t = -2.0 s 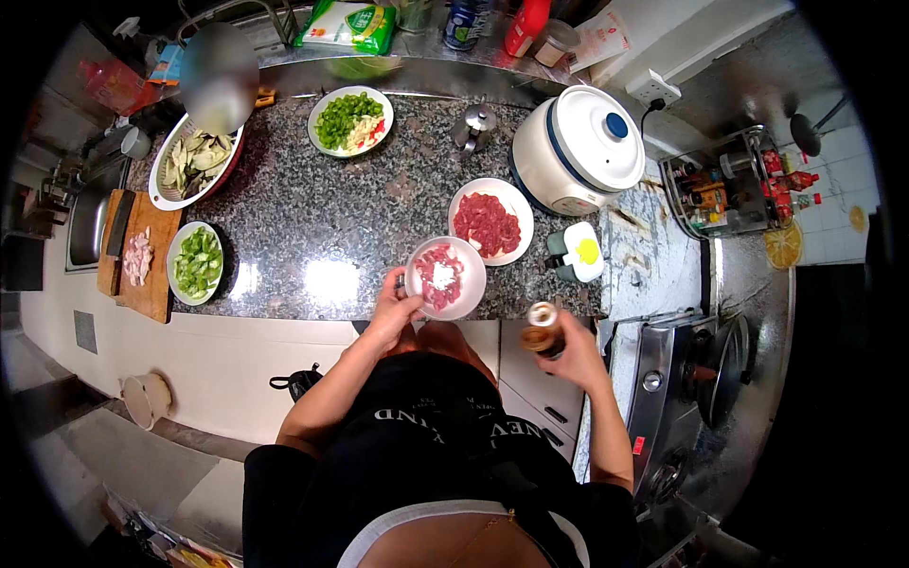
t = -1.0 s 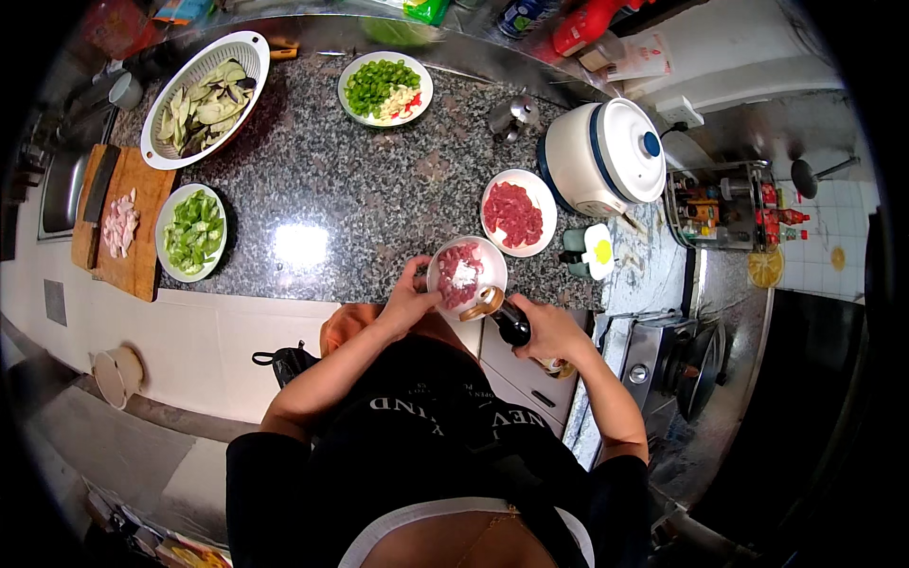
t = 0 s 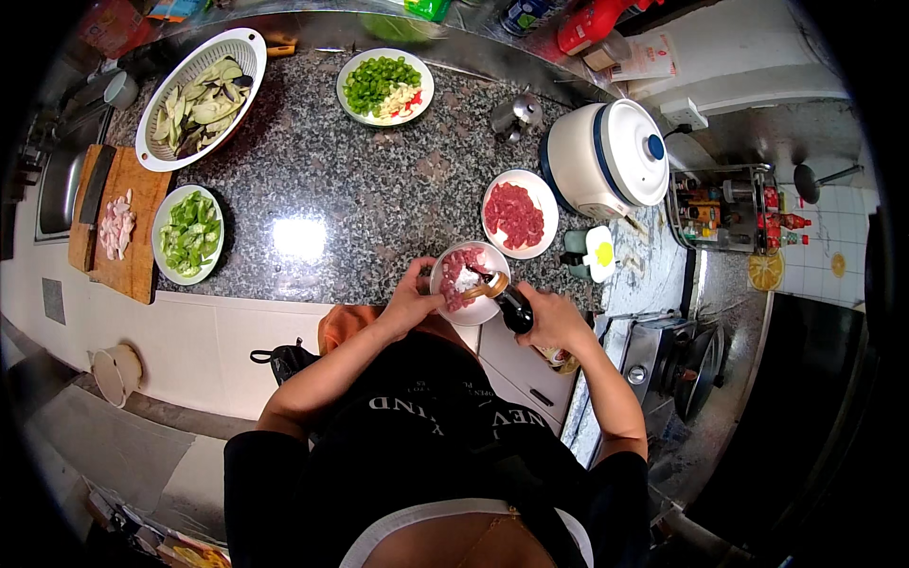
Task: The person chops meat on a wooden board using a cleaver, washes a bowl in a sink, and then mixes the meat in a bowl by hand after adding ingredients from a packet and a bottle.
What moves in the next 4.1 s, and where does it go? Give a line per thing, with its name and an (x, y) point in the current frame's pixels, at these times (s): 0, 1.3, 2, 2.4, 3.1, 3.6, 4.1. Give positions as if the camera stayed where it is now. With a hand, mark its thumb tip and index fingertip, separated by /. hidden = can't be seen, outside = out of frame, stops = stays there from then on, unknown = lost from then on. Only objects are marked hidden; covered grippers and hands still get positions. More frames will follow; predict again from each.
small white bowl of meat: (470, 283) (464, 273) (400, 222) (387, 219) (401, 215) stops
dark sauce bottle with gold cap: (527, 321) (519, 325) (670, 306) (652, 274) stops
left hand: (446, 303)/(441, 264) (439, 292)/(432, 258) (391, 255)/(371, 234) (386, 253)/(368, 238) (383, 244)/(363, 220) (384, 242)/(366, 215) (387, 247)/(370, 217)
right hand: (523, 340)/(522, 298) (513, 342)/(511, 300) (661, 302)/(683, 302) (655, 263)/(676, 276) (411, 225)/(412, 196) (395, 241)/(380, 219) (390, 234)/(379, 218)

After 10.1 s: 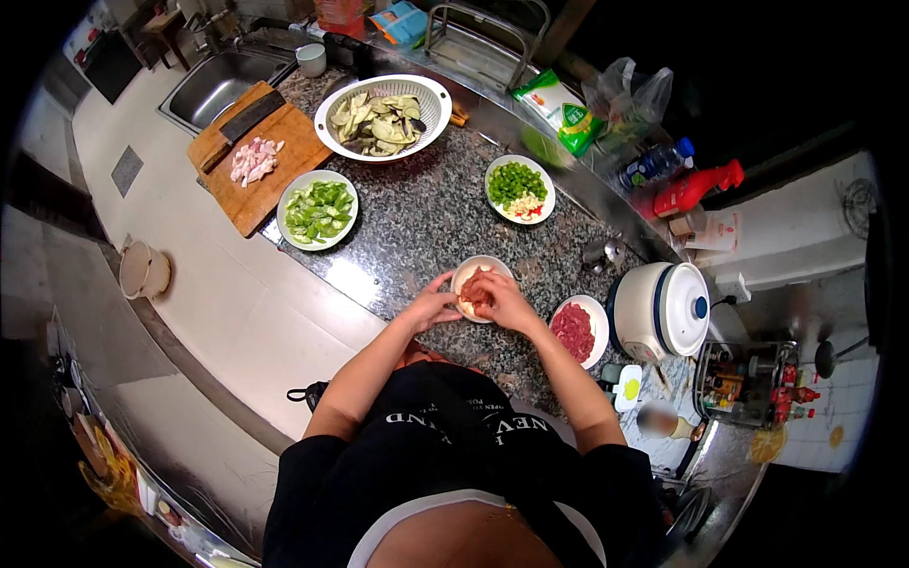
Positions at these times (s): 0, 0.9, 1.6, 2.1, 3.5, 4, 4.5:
small white bowl of meat: (481, 288) (485, 291) (488, 290) (488, 291) (484, 289) (486, 290) (509, 247)
left hand: (457, 298)/(455, 275) (458, 298)/(457, 275) (459, 297)/(456, 276) (459, 297)/(459, 275) (457, 296)/(454, 275) (458, 296)/(456, 274) (473, 269)/(473, 261)
right hand: (480, 305)/(475, 279) (478, 307)/(478, 281) (476, 302)/(476, 278) (476, 295)/(476, 278) (480, 306)/(477, 276) (478, 305)/(472, 286) (559, 263)/(540, 255)

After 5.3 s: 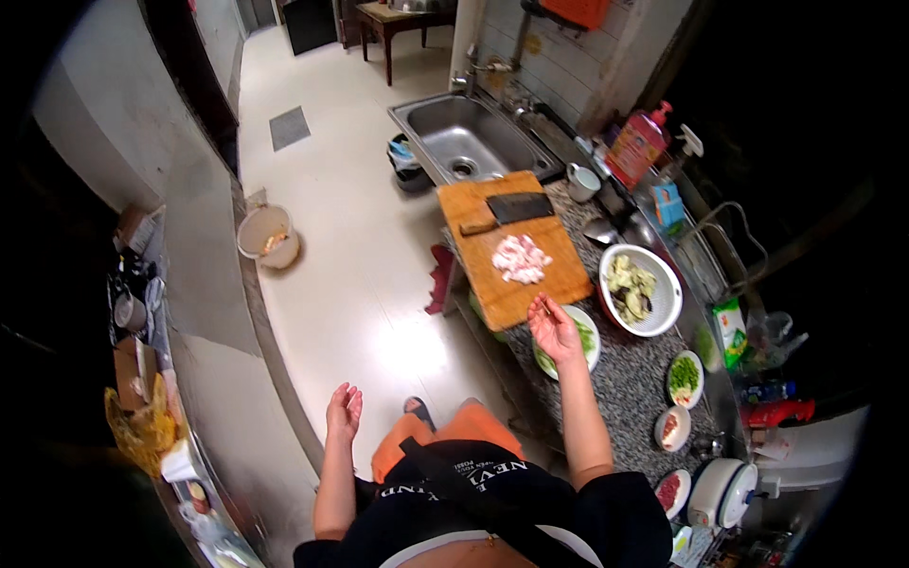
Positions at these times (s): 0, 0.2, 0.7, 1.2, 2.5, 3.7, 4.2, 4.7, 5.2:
left hand: (343, 388)/(347, 385) (321, 362)/(327, 359) (297, 332)/(299, 334) (285, 267)/(286, 270) (452, 117)/(454, 120) (465, 138)/(459, 139) stops
right hand: (553, 301)/(544, 296) (508, 256)/(500, 252) (463, 158)/(458, 156) (452, 125)/(448, 126) (461, 160)/(462, 159) (457, 132)/(459, 135) (462, 135)/(462, 139) (460, 134)/(460, 138) (459, 127)/(459, 131)

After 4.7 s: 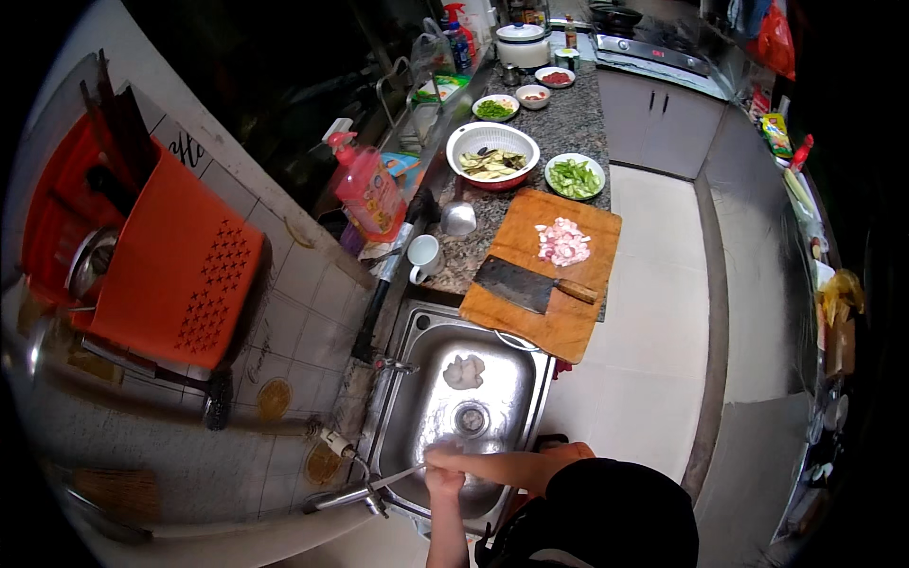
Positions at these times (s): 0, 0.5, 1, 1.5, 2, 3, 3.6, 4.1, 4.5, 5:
left hand: (425, 455)/(436, 447) (420, 458)/(425, 452) (418, 456)/(426, 452) (417, 453)/(430, 448) (434, 454)/(444, 452) (422, 451)/(427, 442) (411, 441)/(411, 437) (447, 456)/(442, 449) (445, 463)/(443, 455) (428, 439)/(437, 438)
right hand: (421, 463)/(422, 461) (415, 470)/(417, 468) (419, 464)/(421, 462) (417, 464)/(421, 461) (420, 461)/(424, 454) (421, 444)/(422, 446) (413, 460)/(415, 463) (418, 458)/(422, 457) (413, 454)/(422, 456) (437, 454)/(440, 451)

